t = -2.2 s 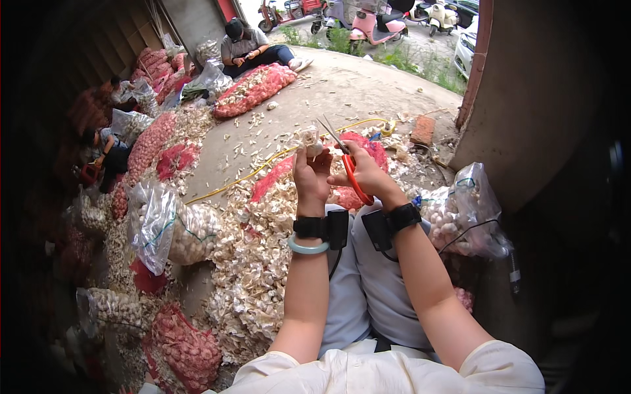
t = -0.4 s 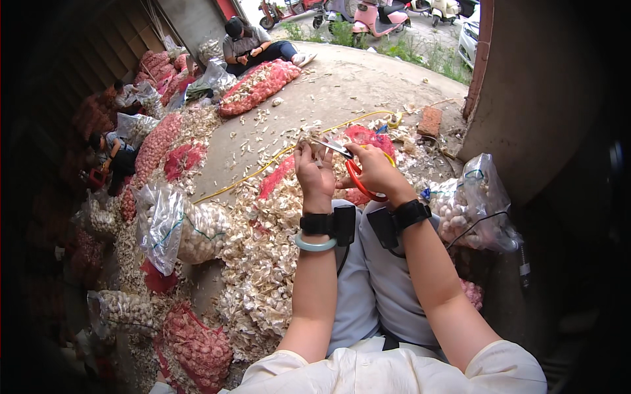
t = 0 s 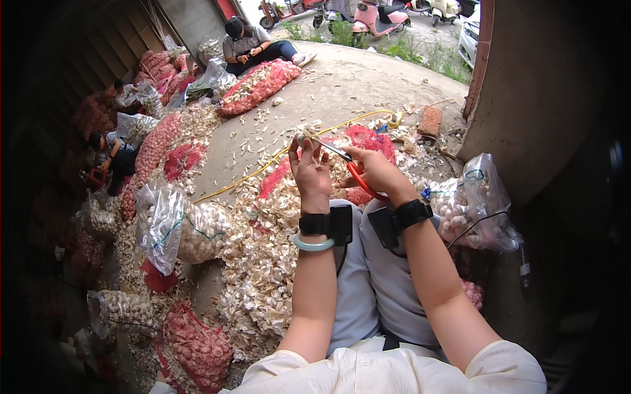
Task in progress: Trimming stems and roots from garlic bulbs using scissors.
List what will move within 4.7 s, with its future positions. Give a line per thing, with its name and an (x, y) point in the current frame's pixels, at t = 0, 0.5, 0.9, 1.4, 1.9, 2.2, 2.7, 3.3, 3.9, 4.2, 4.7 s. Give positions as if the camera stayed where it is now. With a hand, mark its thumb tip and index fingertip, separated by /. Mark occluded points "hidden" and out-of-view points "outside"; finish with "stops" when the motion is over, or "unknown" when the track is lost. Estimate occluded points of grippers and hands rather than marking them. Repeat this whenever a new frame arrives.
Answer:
left hand: (305, 142)/(298, 138) (302, 143)/(293, 136) (298, 142)/(300, 137) (296, 141)/(305, 143) (296, 141)/(310, 143) (295, 142)/(311, 143) (291, 147)/(314, 144) (296, 142)/(318, 142) (294, 144)/(317, 145) (296, 145)/(315, 144) (316, 142)/(307, 135)

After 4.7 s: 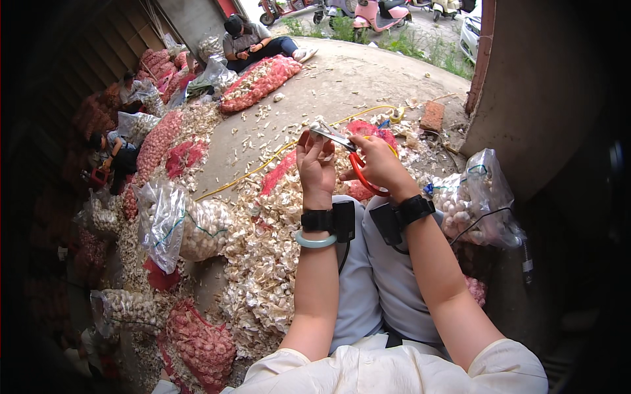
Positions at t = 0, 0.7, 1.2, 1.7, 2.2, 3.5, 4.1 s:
left hand: (318, 138)/(308, 131) (319, 139)/(306, 131) (312, 137)/(312, 131) (304, 139)/(314, 134) (304, 139)/(313, 135) (302, 137)/(321, 137) (300, 140)/(316, 138)

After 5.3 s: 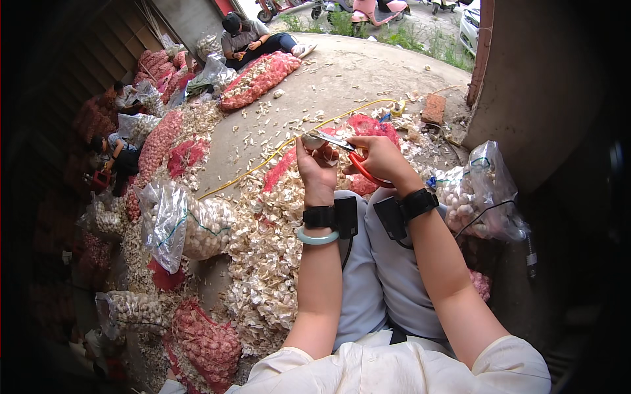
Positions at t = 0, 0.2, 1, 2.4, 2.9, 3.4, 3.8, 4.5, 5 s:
left hand: (293, 140)/(315, 138) (293, 140)/(317, 138) (296, 136)/(318, 136) (303, 133)/(328, 133) (300, 134)/(323, 133) (297, 137)/(319, 136) stops
right hand: (349, 170)/(353, 140) (349, 170)/(353, 140) (349, 171)/(352, 140) (340, 168)/(348, 133) (346, 174)/(352, 134) (349, 178)/(349, 140) (351, 176)/(350, 140) (361, 160)/(351, 142) (354, 171)/(348, 142)

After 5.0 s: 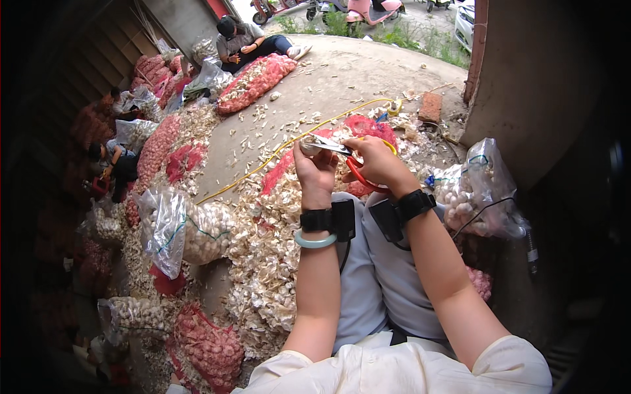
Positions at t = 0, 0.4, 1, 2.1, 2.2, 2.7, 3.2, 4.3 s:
scissors with red and yellow handles: (351, 154) (353, 153) (344, 151) (346, 142) (348, 144) (351, 144) stops
right hand: (351, 173)/(345, 143) (354, 167)/(347, 142) (337, 170)/(336, 138) (350, 153)/(342, 132) (353, 155)/(343, 132) (348, 158)/(345, 134) (351, 156)/(348, 133) (349, 161)/(354, 135)

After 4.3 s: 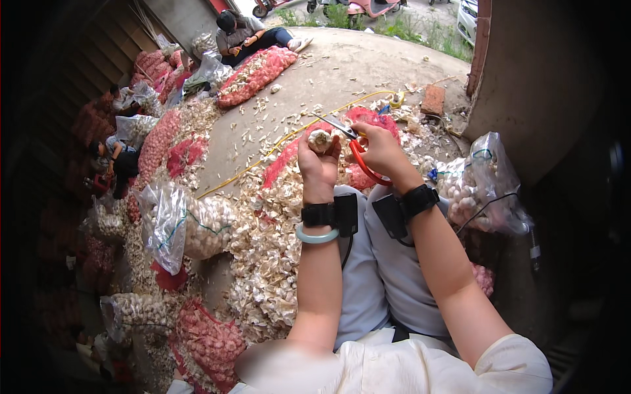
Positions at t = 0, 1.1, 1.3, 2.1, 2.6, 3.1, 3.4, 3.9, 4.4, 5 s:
right hand: (350, 155)/(354, 128) (345, 162)/(349, 130) (345, 163)/(347, 132) (354, 158)/(347, 134) (357, 156)/(352, 140) (355, 161)/(351, 143) (354, 163)/(351, 145) (353, 166)/(352, 138) (351, 165)/(349, 139) (351, 160)/(348, 140)

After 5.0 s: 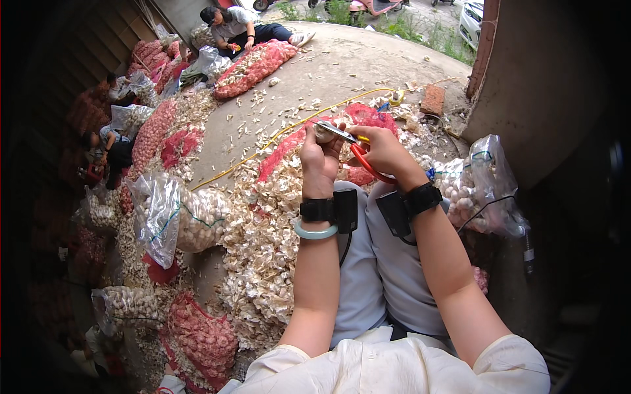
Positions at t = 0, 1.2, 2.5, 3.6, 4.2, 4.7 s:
scissors with red and yellow handles: (355, 142) (353, 142) (352, 144) (351, 143) (353, 138) (358, 128)
left hand: (303, 127)/(327, 122) (301, 127)/(317, 128) (298, 123)/(310, 131) (301, 124)/(313, 128) (299, 122)/(310, 122) (299, 124)/(310, 121)
right hand: (353, 156)/(351, 135) (352, 158)/(351, 135) (352, 161)/(349, 137) (350, 161)/(348, 137) (349, 155)/(352, 129) (347, 147)/(356, 121)

